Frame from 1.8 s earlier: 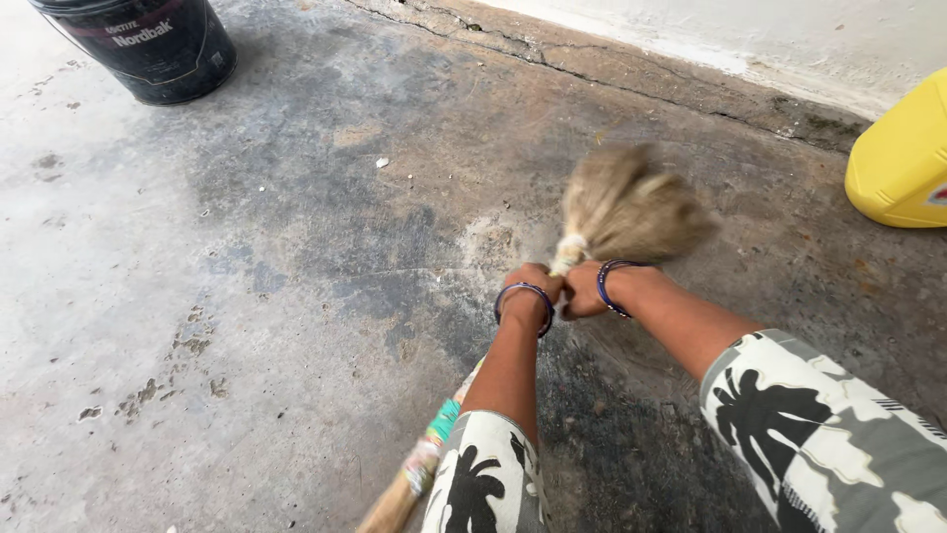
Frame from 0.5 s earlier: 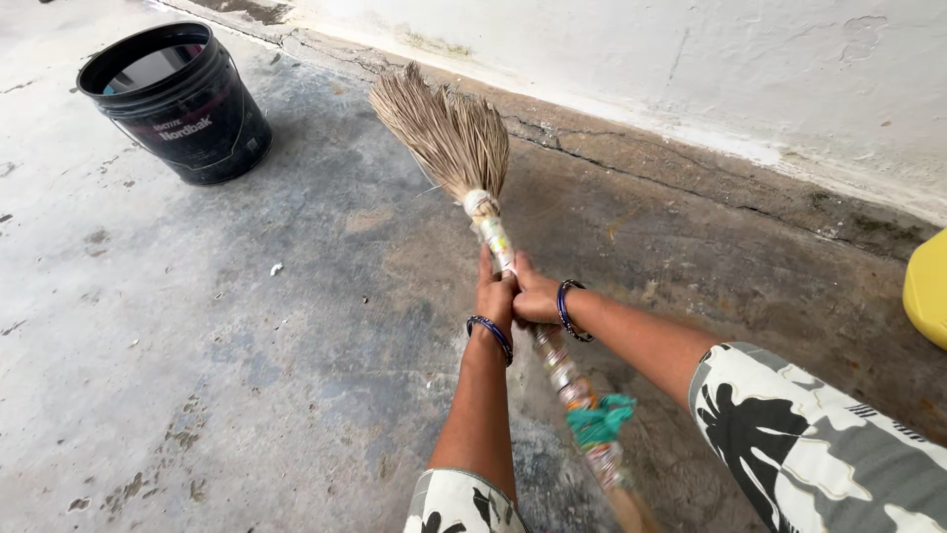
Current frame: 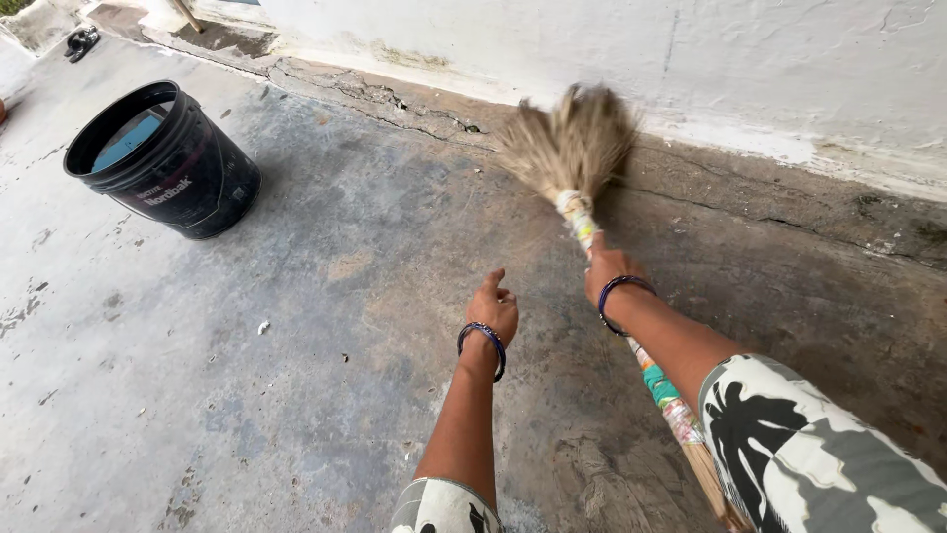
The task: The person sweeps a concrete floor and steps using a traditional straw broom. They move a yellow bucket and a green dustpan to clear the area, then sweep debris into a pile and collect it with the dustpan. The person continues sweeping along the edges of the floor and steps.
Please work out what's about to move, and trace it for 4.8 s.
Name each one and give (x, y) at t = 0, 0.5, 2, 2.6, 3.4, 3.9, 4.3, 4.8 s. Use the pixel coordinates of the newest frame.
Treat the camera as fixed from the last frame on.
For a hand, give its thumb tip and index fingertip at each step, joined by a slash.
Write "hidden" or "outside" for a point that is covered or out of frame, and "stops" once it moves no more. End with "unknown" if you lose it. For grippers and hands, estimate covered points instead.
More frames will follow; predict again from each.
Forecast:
straw broom with wrapped handle: (579, 219) (583, 178) (461, 338) (386, 417) (325, 512) outside (218, 532) (296, 461)
left hand: (506, 295)/(499, 269) (468, 304)/(456, 278) (471, 356)/(449, 340) (386, 448)/(368, 423) outside/(314, 516) outside outside (336, 455)/(330, 440)
right hand: (589, 271)/(600, 230) (581, 232)/(597, 192) (487, 388)/(493, 374) (403, 420)/(417, 404) (405, 481)/(411, 452) (396, 512)/(399, 477) (322, 532)/(352, 494) (321, 484)/(320, 457)

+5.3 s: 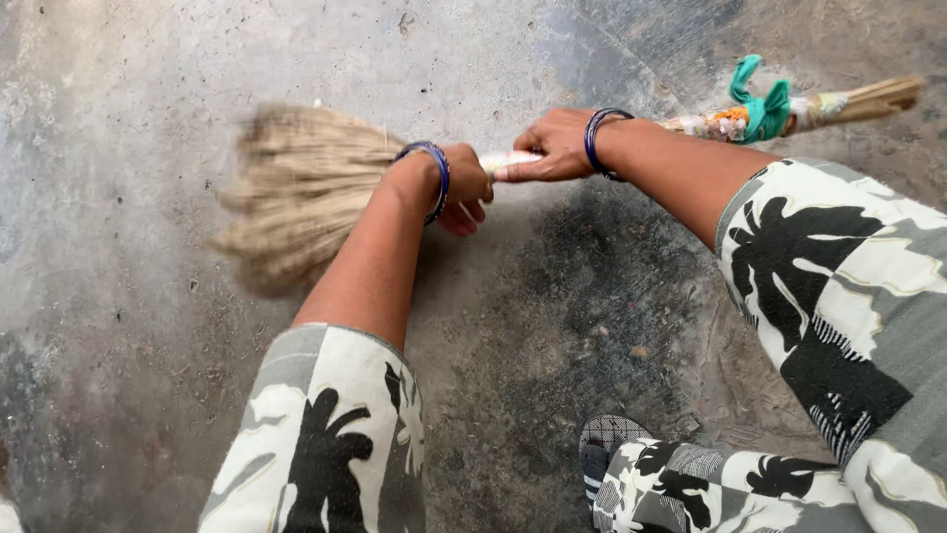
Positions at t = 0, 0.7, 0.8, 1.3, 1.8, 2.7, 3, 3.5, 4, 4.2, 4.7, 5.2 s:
straw broom with wrapped handle: (497, 164) (393, 175) (332, 237) (336, 171) (354, 138) (407, 161) (423, 97) (328, 238) (257, 208) (259, 309) (192, 242) (124, 196)
left hand: (489, 196)/(482, 209) (430, 228)/(440, 247) (408, 262)/(420, 283) (375, 273)/(383, 291) (316, 246)/(317, 247) (384, 179)/(377, 177) (371, 171)/(369, 167) (262, 248)/(267, 252) (172, 251)/(188, 269) (149, 295)/(172, 313) (102, 253)/(101, 249) (62, 293)/(32, 286)
right hand: (501, 184)/(524, 168) (432, 185)/(445, 169) (411, 230)/(421, 222) (376, 190)/(394, 177) (385, 158)/(399, 155) (439, 176)/(461, 160) (449, 125)/(468, 113) (356, 241)/(373, 228) (278, 224)/(308, 218) (277, 313)/(303, 296) (208, 258)/(244, 248) (144, 220)/(186, 205)

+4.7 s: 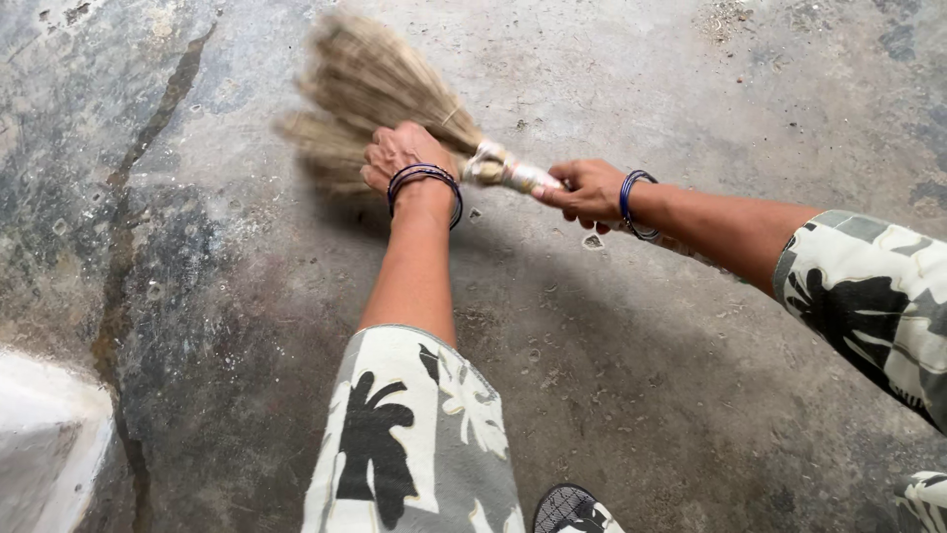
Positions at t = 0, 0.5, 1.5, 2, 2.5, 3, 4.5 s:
straw broom with wrapped handle: (511, 172) (478, 99) (367, 192) (463, 68) (518, 42) (437, 122) (380, 47)
left hand: (421, 147)/(407, 142) (358, 169)/(333, 149) (322, 165)/(321, 145) (383, 129)/(386, 105) (414, 106)/(414, 92) (425, 67)/(418, 73) (251, 121)/(253, 115)
right hand: (535, 193)/(548, 198) (495, 130)/(520, 134) (397, 205)/(407, 197) (484, 99)/(496, 102) (526, 62)/(538, 66) (455, 132)/(460, 133) (392, 63)/(417, 71)

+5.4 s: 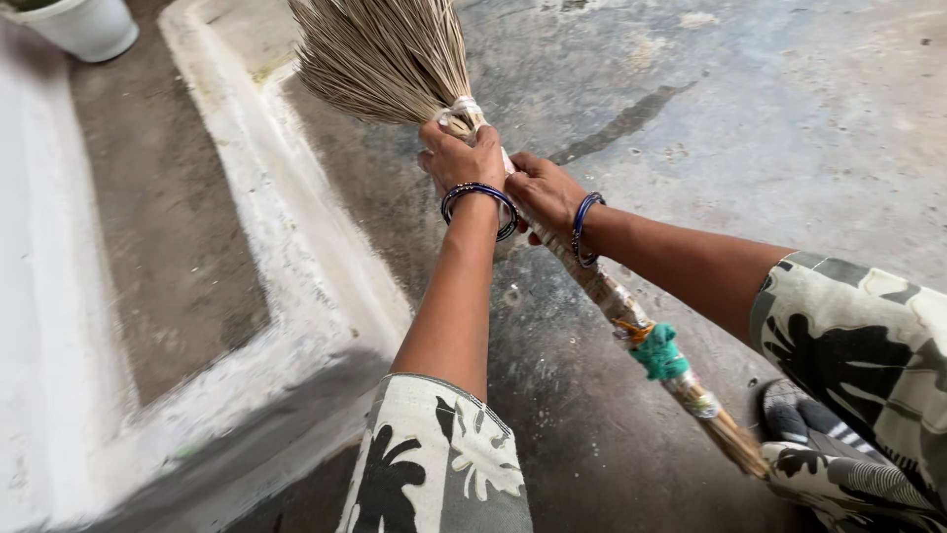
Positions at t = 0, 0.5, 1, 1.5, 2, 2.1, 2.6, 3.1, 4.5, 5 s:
straw broom with wrapped handle: (476, 127) (245, 284) (345, 320) (330, 290) (380, 175) (409, 184) (440, 215) (477, 199) (452, 150) (195, 126)
left hand: (482, 133)/(432, 119) (283, 279)/(220, 297) (257, 230)/(244, 232) (245, 232)/(245, 242) (331, 192)/(331, 205) (360, 182)/(356, 194) (412, 207)/(398, 224) (465, 173)/(447, 182) (394, 135)/(362, 129) (233, 125)/(234, 127)
right hand: (501, 173)/(499, 176) (306, 306)/(309, 322) (351, 312)/(365, 323) (335, 286)/(346, 296) (405, 197)/(416, 209) (426, 206)/(433, 215) (461, 236)/(468, 235) (492, 219)/(495, 210) (459, 170)/(470, 182) (251, 158)/(251, 171)

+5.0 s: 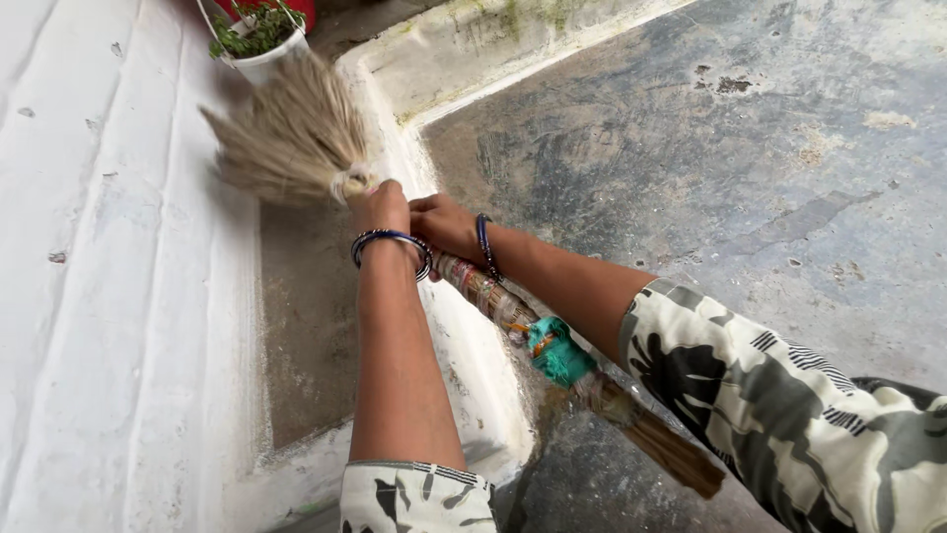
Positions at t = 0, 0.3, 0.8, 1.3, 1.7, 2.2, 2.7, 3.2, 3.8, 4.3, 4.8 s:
straw broom with wrapped handle: (360, 187) (372, 187) (393, 146) (451, 150) (502, 164) (543, 155) (537, 178) (537, 207) (537, 179) (670, 121) (699, 177)
left hand: (391, 188)/(388, 187) (366, 207)/(383, 211) (364, 219)/(365, 215) (437, 191)/(443, 207) (469, 208)/(458, 210) (483, 204)/(475, 202) (504, 194)/(498, 195) (512, 200)/(505, 207) (523, 184)/(511, 190) (544, 194)/(544, 206) (583, 188)/(584, 203)
right hand: (401, 221)/(396, 230) (376, 216)/(382, 233) (391, 167)/(390, 174) (452, 171)/(461, 177) (508, 180)/(512, 193) (539, 174)/(547, 182) (550, 192)/(555, 196) (557, 219)/(552, 215) (558, 203)/(559, 193) (666, 153)/(677, 151) (728, 187)/(719, 189)

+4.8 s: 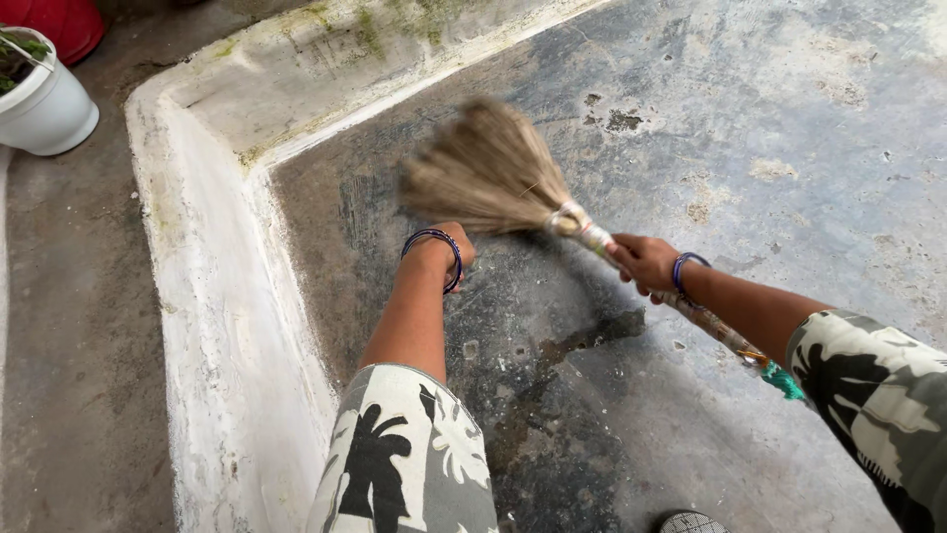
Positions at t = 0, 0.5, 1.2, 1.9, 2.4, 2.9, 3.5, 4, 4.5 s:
straw broom with wrapped handle: (586, 232) (465, 257) (535, 274) (564, 216) (563, 233) (557, 254) (556, 257) (477, 241) (439, 289)
left hand: (456, 256)/(459, 274) (440, 221)/(435, 230) (519, 176)/(520, 178) (513, 197)/(517, 196) (465, 240)/(462, 237) (496, 264)/(487, 263) (504, 340)/(497, 334) (505, 246)/(479, 258) (471, 280)/(453, 287)
right hand: (613, 249)/(607, 244) (464, 256)/(472, 247) (558, 282)/(552, 270) (582, 247)/(588, 234) (587, 255)/(593, 253) (578, 285)/(579, 280) (572, 282)/(582, 284) (513, 278)/(513, 282) (480, 316)/(489, 311)

